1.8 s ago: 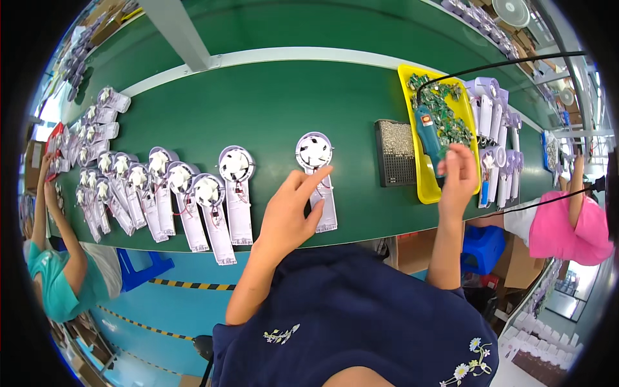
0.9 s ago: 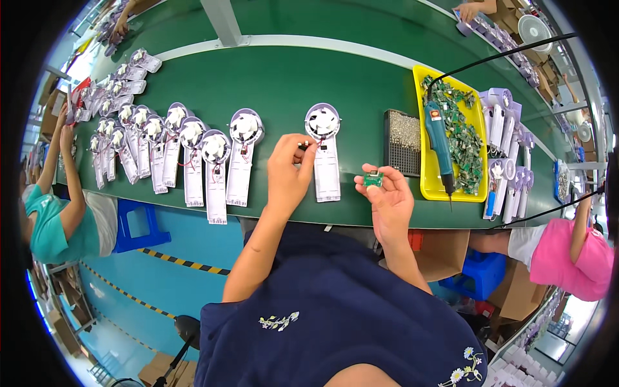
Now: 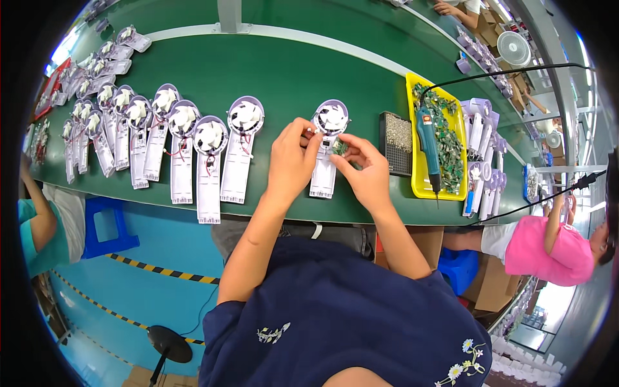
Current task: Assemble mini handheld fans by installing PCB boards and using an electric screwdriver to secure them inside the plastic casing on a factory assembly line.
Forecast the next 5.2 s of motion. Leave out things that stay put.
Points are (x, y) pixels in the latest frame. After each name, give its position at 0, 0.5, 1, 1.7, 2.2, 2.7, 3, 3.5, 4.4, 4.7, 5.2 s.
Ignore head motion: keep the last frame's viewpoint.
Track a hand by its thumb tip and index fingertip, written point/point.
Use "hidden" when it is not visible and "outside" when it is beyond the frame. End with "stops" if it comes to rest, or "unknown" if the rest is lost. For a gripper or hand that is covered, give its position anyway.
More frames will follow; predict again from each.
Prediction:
lilac handheld fan casing: (327, 146) (330, 148) (327, 150) (321, 146) (321, 148) (319, 152) (332, 154) (351, 157) (362, 155) (367, 154) (368, 153)
teal electric screwdriver: (427, 143) (427, 143) (427, 143) (427, 143) (427, 143) (427, 143) (428, 142) (500, 164) (469, 163) (461, 151) (451, 142)
small green circuit board: (339, 147) (332, 148) (328, 150) (319, 144) (319, 148) (315, 154) (333, 156) (352, 159) (363, 157) (370, 155) (370, 154)
left hand: (320, 135)/(313, 133) (320, 140)/(316, 137) (318, 144)/(314, 141) (313, 138)/(308, 137) (314, 140)/(310, 139) (317, 163)/(319, 144) (327, 166)/(330, 148) (348, 168)/(351, 151) (354, 165)/(360, 148) (359, 164)/(366, 147) (361, 166)/(368, 152)
right hand: (332, 159)/(339, 138) (330, 162)/(333, 141) (331, 151)/(340, 143) (326, 142)/(338, 135) (327, 146)/(339, 130) (328, 153)/(343, 129) (434, 146)/(445, 142) (523, 182)/(510, 136) (490, 201)/(471, 139) (493, 173)/(470, 132) (487, 168)/(457, 120)

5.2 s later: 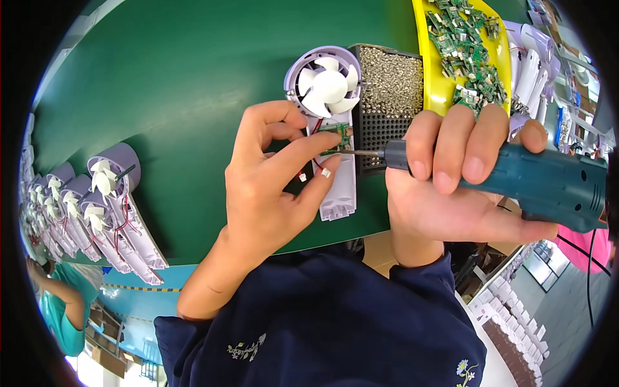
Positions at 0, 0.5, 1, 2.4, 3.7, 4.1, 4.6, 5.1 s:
lilac handheld fan casing: (331, 134) (330, 136) (330, 136) (331, 134) (332, 132) (332, 132) (281, 67) outside
teal electric screwdriver: (513, 177) (512, 182) (505, 198) (494, 137) (459, 269) (454, 277) (544, 216) (510, 129)
small green circuit board: (336, 136) (334, 138) (335, 137) (335, 135) (335, 134) (335, 132) (284, 62) outside
left hand: (321, 158)/(329, 138) (324, 153)/(329, 141) (326, 153)/(328, 141) (328, 152)/(329, 137) (310, 156)/(329, 137) (314, 150)/(329, 134) (272, 72)/(280, 56) outside
right hand: (548, 259)/(551, 147) (552, 262)/(562, 150) (542, 290)/(567, 174) (544, 184)/(525, 104) (473, 344)/(518, 255) (476, 344)/(504, 257) (551, 248)/(555, 188) (483, 136)/(485, 126)

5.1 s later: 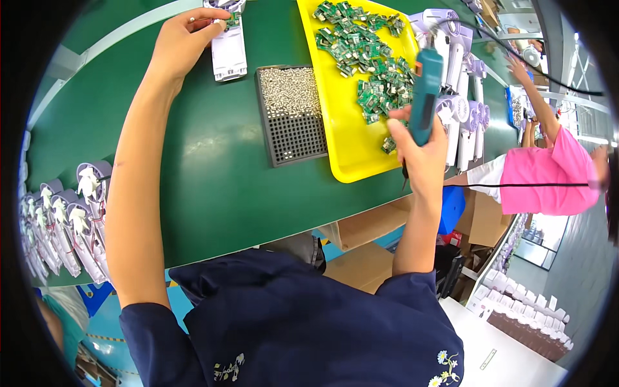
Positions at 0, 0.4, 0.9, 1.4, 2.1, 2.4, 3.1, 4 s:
lilac handheld fan casing: (226, 27) (243, 27) stops
lilac handheld fan casing: (98, 208) (98, 208) (98, 208) (98, 208) (109, 215) (178, 198) (209, 195) (211, 196)
teal electric screwdriver: (423, 104) (386, 85) (363, 106) (312, 144) (274, 150) (300, 150) (261, 157) (268, 155)
small green circuit board: (229, 20) (246, 21) (246, 18) (246, 18) (246, 18) (246, 18) hidden hidden
small green circuit board: hidden hidden (312, 131) (253, 169) (240, 185) (262, 183) (227, 200) (228, 198)
left hand: (221, 26)/(226, 19) (238, 25)/(244, 18) (254, 85)/(255, 42) (233, 193)/(229, 168) (132, 221)/(126, 210) (207, 212)/(204, 200) (202, 192)/(195, 191) (207, 196)/(199, 189)
right hand: (397, 120)/(401, 113) (376, 110)/(389, 98) (328, 130)/(331, 115) (264, 184)/(283, 155) (244, 194)/(249, 175) (265, 192)/(271, 176) (235, 204)/(240, 196) (230, 198)/(246, 190)

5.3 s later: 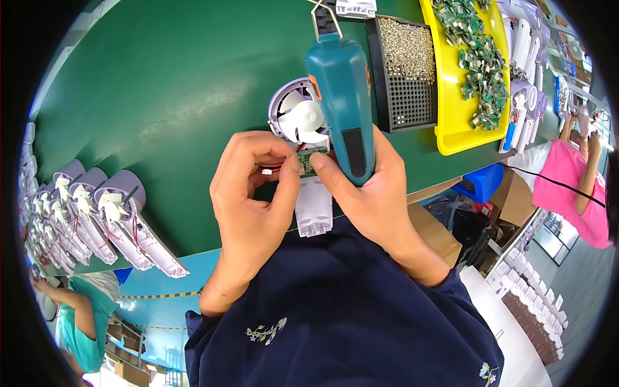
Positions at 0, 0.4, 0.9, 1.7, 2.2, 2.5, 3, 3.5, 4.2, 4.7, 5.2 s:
lilac handheld fan casing: (309, 159) (310, 159) (338, 132) (351, 120) (355, 119) (357, 120) (358, 120) (361, 118) outside outside outside
teal electric screwdriver: (343, 111) (340, 108) (538, 207) (530, 124) (538, 140) (537, 190) (510, 202) (513, 215) (515, 53) (459, 13) (463, 108)
small green circuit board: (309, 162) (309, 162) (339, 136) (355, 124) (358, 122) (361, 122) (362, 122) (364, 120) outside outside outside
left hand: (292, 159)/(287, 151) (304, 172)/(303, 145) (330, 148)/(335, 120) (340, 137)/(348, 111) (342, 134)/(350, 110) (345, 135)/(354, 108) (348, 137)/(357, 109) (344, 134)/(359, 106) outside outside (384, 119)/(385, 100)
right hand: (317, 158)/(332, 140) (316, 155)/(332, 138) (541, 269)/(545, 179) (544, 204)/(546, 82) (544, 214)/(549, 96) (555, 267)/(574, 178) (522, 279)/(533, 187) (522, 273)/(523, 183) (506, 60)/(494, 64) (442, 37)/(468, 39) (405, 148)/(418, 96)

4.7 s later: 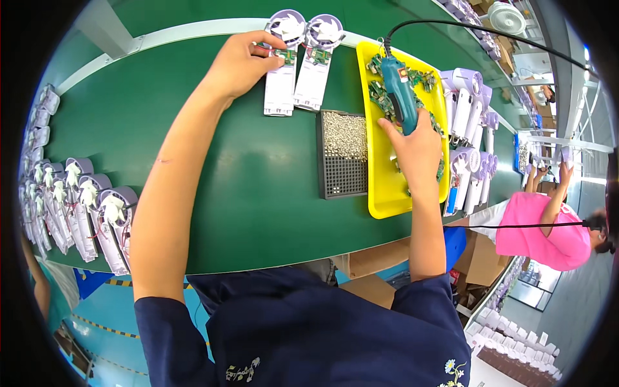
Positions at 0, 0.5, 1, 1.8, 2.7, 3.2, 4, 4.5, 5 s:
lilac handheld fan casing: (282, 62) (269, 68) stops
lilac handheld fan casing: (118, 228) (118, 228) (118, 228) (118, 228) (243, 216) (241, 218) (243, 212) (246, 213) (272, 201)
teal electric screwdriver: (401, 98) (381, 176) (339, 199) (328, 193) (313, 202) (263, 209) (280, 183) (272, 178) (453, 236)
small green circuit board: hidden (326, 193) (279, 220) (287, 219) (282, 224) (248, 224) (248, 218) (247, 219) (271, 206)
left hand: (282, 62)/(285, 48) (312, 184)/(322, 174) (278, 241)/(271, 212) (129, 268)/(116, 244) (236, 215)/(231, 207) (234, 211)/(228, 204) (234, 215)/(228, 208) (243, 231)/(242, 212) (265, 218)/(266, 199)
right hand: (384, 122)/(409, 120) (335, 209)/(347, 170) (288, 241)/(302, 201) (293, 238)/(294, 208) (287, 237)/(293, 216) (260, 239)/(267, 211) (254, 221)/(268, 200) (252, 216)/(272, 194) (473, 282)/(451, 204)

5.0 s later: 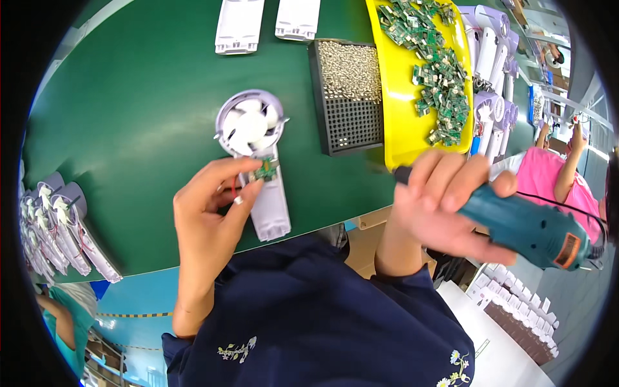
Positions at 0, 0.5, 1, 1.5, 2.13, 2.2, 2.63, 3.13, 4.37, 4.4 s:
lilac handheld fan casing: (261, 166) (295, 143) (295, 143) (297, 143) (298, 144) (299, 144) (303, 143) (152, 82) outside outside
teal electric screwdriver: (498, 215) (498, 162) (474, 180) (473, 200) (448, 221) (446, 217) (450, 241) (499, 81) (350, 120) (345, 120)
small green circuit board: (263, 170) (297, 147) (299, 148) (300, 147) (304, 145) (304, 145) (307, 145) (150, 77) hidden hidden
left hand: (257, 185)/(254, 162) (289, 162)/(291, 140) (289, 163)/(292, 139) (291, 162)/(293, 139) (294, 160)/(297, 136) (294, 160)/(297, 136) (298, 157)/(300, 135) (145, 88)/(146, 69) (249, 180)/(245, 157) (251, 187)/(247, 163)
right hand: (510, 269)/(505, 177) (516, 229)/(514, 131) (504, 246)/(485, 149) (492, 266)/(480, 163) (475, 299)/(475, 193) (472, 299)/(468, 191) (463, 280)/(449, 199) (494, 87)/(479, 82) (294, 178)/(309, 142) (291, 177)/(308, 141)

